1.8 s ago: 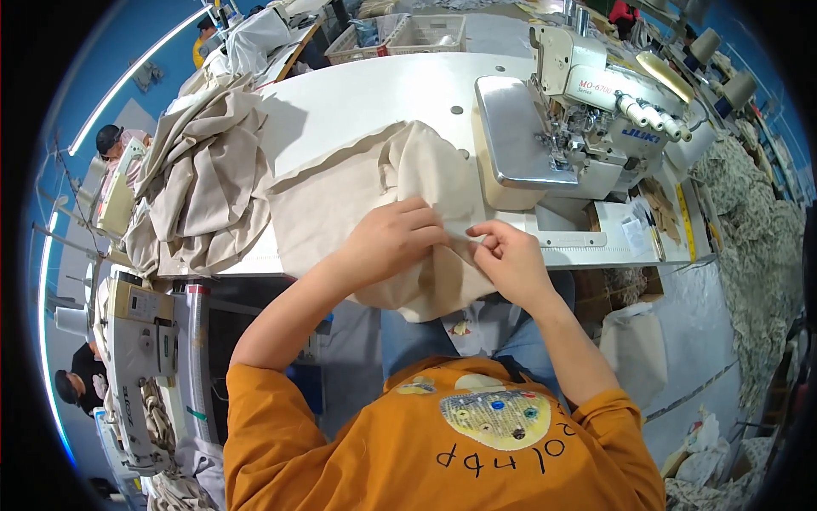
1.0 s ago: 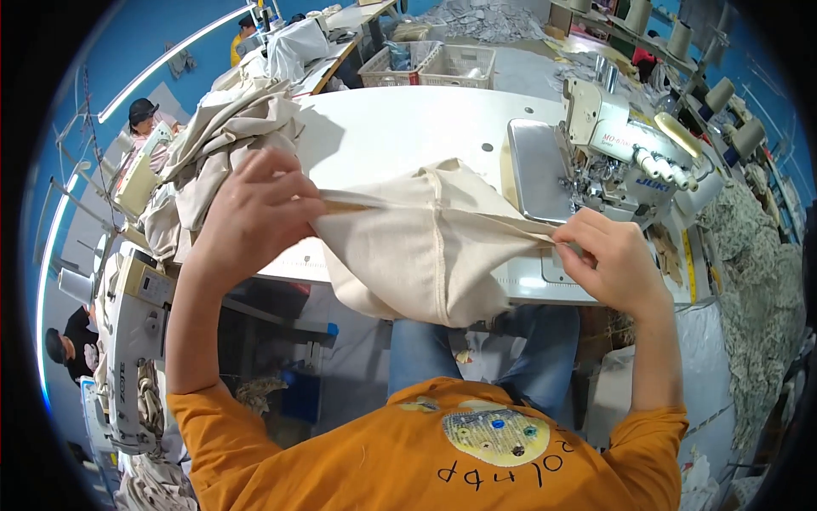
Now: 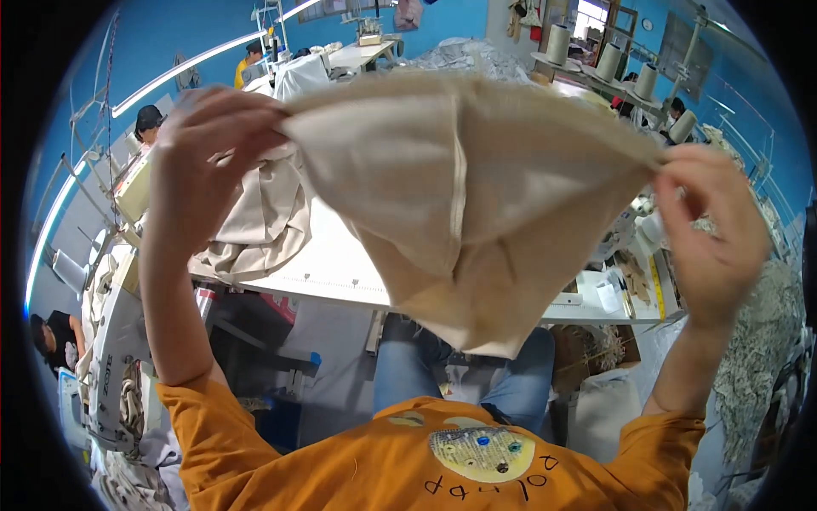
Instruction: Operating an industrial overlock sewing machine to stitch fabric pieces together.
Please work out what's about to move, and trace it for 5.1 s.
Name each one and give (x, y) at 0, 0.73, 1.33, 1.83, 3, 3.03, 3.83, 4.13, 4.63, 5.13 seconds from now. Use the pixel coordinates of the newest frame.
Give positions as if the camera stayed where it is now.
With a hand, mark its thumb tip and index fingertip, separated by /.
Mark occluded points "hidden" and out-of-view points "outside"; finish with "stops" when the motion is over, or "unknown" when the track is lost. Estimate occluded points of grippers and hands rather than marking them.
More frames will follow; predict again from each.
beige fabric piece: (460, 204) (443, 315) (437, 313) (436, 323) (447, 345) (447, 345) (477, 357) (480, 359) (475, 355) (468, 351)
left hand: (281, 141)/(281, 135) (345, 247)/(340, 236) (352, 246)/(338, 232) (349, 265)/(343, 257) (359, 293)/(355, 285) (359, 293)/(355, 285) (376, 336)/(400, 327) (384, 335)/(401, 332) (387, 327)/(381, 317) (397, 315)/(393, 308)
right hand: (640, 201)/(648, 200) (574, 308)/(583, 312) (559, 322)/(570, 326) (540, 345)/(556, 342) (546, 371)/(557, 369) (545, 370)/(556, 369) (563, 366)/(574, 364) (574, 361)/(582, 355) (568, 364)/(575, 359) (567, 363)/(575, 363)

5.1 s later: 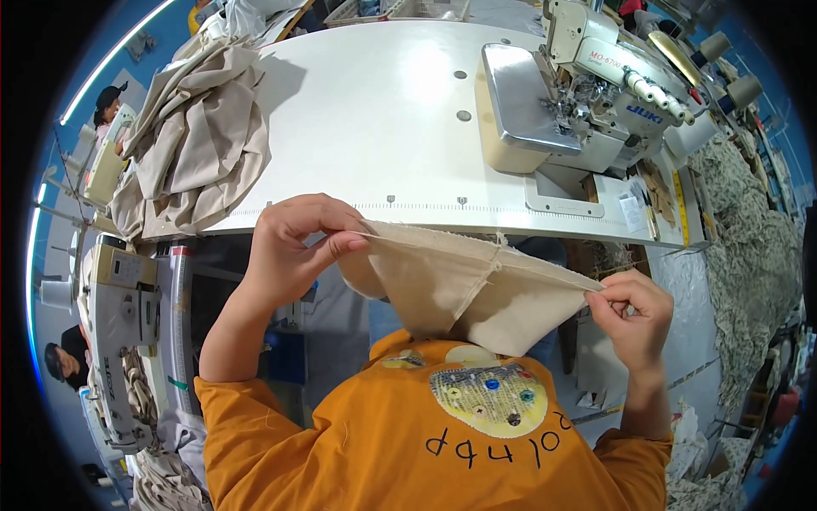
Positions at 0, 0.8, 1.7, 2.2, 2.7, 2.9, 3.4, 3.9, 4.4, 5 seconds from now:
beige fabric piece: (466, 284) (465, 286) (448, 276) (406, 249) (408, 147) (453, 173) (481, 183) (474, 200) (480, 207) (479, 211)
left hand: (366, 244)/(360, 235) (357, 232)/(354, 227) (346, 210)/(344, 190) (303, 159)/(310, 149) (488, 28)/(494, 22) (514, 97)/(518, 94) (526, 106)/(520, 96) (529, 142)/(543, 123) (543, 170)/(569, 144) (542, 167)/(570, 145)
right hand: (591, 295)/(600, 298) (584, 303)/(596, 310) (559, 312)/(567, 305) (525, 306)/(531, 303) (483, 248)/(488, 247) (504, 269)/(508, 271) (521, 281)/(527, 283) (514, 299)/(525, 301) (518, 307)/(529, 308) (519, 305)/(530, 307)

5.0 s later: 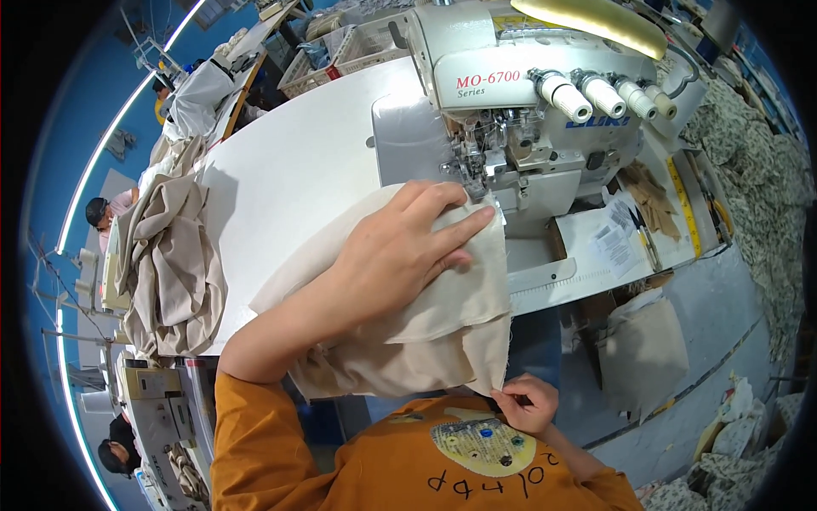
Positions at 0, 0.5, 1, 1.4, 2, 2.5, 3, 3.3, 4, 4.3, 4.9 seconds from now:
beige fabric piece: (408, 319) (409, 308) (404, 279) (393, 254) (384, 184) (386, 208) (379, 176) (375, 245) (356, 229) (366, 238) (361, 247)
thread snips with yellow handles: (645, 239) (645, 239) (645, 239) (645, 239) (645, 239) (645, 239) (645, 239) (645, 239) (658, 219) (643, 215) (466, 184)
left hand: (463, 256)/(492, 216) (445, 239)/(467, 207) (428, 180)/(446, 160) (411, 128)/(423, 120) (489, 300)/(494, 234) (440, 275)/(471, 249) (434, 230)/(461, 207) (408, 174)/(424, 155) (398, 191)/(410, 171) (398, 187)/(405, 174) (392, 207)/(397, 177)
right hand: (491, 389)/(504, 389) (495, 387)/(505, 387) (503, 359)/(511, 358) (499, 295)/(502, 296) (497, 226)/(503, 227) (503, 258)/(490, 232) (490, 231)/(493, 213) (529, 245)/(534, 234) (660, 224)/(666, 223) (630, 233)/(635, 206) (466, 186)/(481, 179)

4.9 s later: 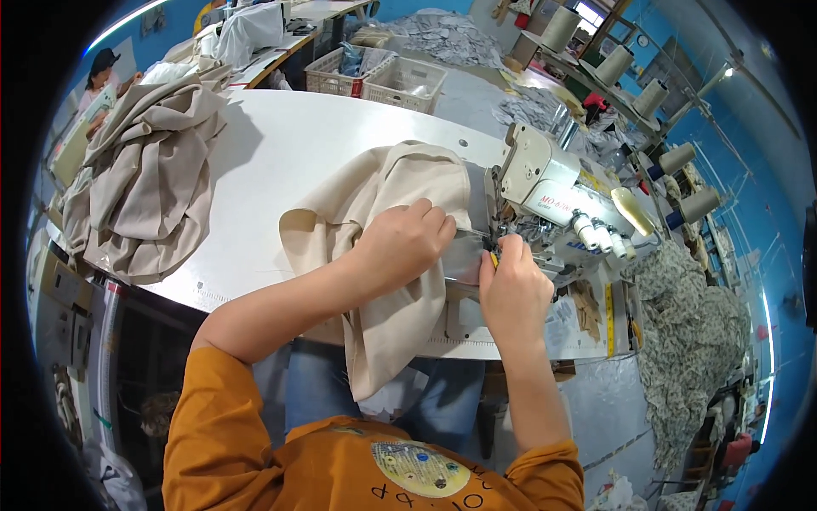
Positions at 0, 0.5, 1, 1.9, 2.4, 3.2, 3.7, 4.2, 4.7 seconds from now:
beige fabric piece: (383, 262) (378, 254) (396, 259) (335, 322) (329, 352) (362, 344) (391, 347) (392, 301) (264, 242)
thread snips with yellow handles: (494, 253) (499, 268) (593, 323) (592, 335) stops
left hand: (426, 243)/(442, 223) (426, 262)/(449, 246) (346, 225)/(361, 206) (327, 198)/(310, 179) (336, 254)/(298, 231) (352, 278)/(376, 256) (376, 319)/(386, 302) (342, 237)/(357, 194) (245, 222)/(251, 211)
right hand: (488, 253)/(504, 254) (493, 266)/(505, 254) (588, 320)/(598, 317) (385, 254)/(395, 218) (428, 279)/(415, 251) (403, 349)/(412, 306) (457, 275)/(438, 264) (457, 231)/(449, 203) (389, 331)/(389, 315)

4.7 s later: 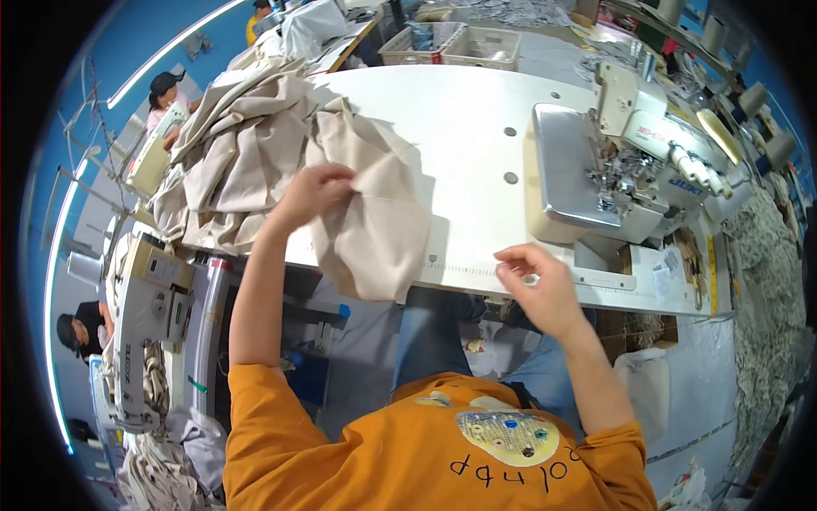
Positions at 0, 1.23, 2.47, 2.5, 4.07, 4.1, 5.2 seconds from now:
beige fabric piece: (368, 204) (378, 130) (336, 95) (352, 69) (451, 233) (453, 235) (430, 217)
left hand: (347, 187)/(351, 178) outside (167, 41)/(207, 9) (155, 44)/(195, 12) (358, 177)/(377, 115) (382, 147)/(391, 82) (349, 76)/(355, 70)
right hand: (500, 274)/(500, 258) (508, 261)/(511, 160) outside outside (483, 146)/(484, 104) (484, 147)/(484, 103) (480, 269)/(519, 238)

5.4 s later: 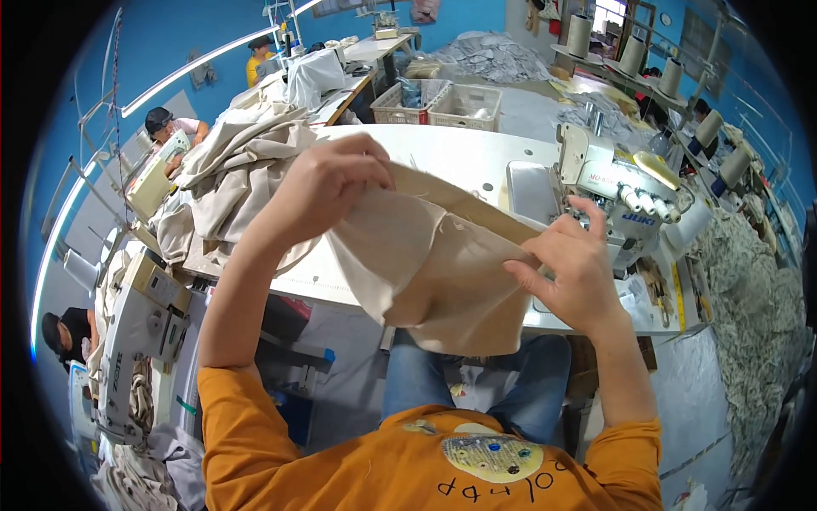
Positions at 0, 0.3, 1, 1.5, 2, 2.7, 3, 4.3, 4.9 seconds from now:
beige fabric piece: (434, 262) (449, 280) (428, 227) (402, 202) (360, 259) (390, 272) (401, 276) (398, 313) (398, 297)
left hand: (359, 178)/(378, 185) (386, 235)/(376, 224) (300, 102)/(296, 90) (253, 114)/(253, 104) (282, 90)/(290, 77) (330, 159)/(334, 156) (347, 183)/(347, 179) (359, 227)/(358, 221) (360, 217)/(356, 217)
right hand: (514, 266)/(536, 265) (539, 256)/(551, 255) (568, 204)/(568, 204) (566, 140)/(580, 140) (466, 315)/(470, 306) (526, 294)/(534, 290) (537, 307)/(548, 310) (515, 362)/(523, 364) (515, 359)/(518, 350)

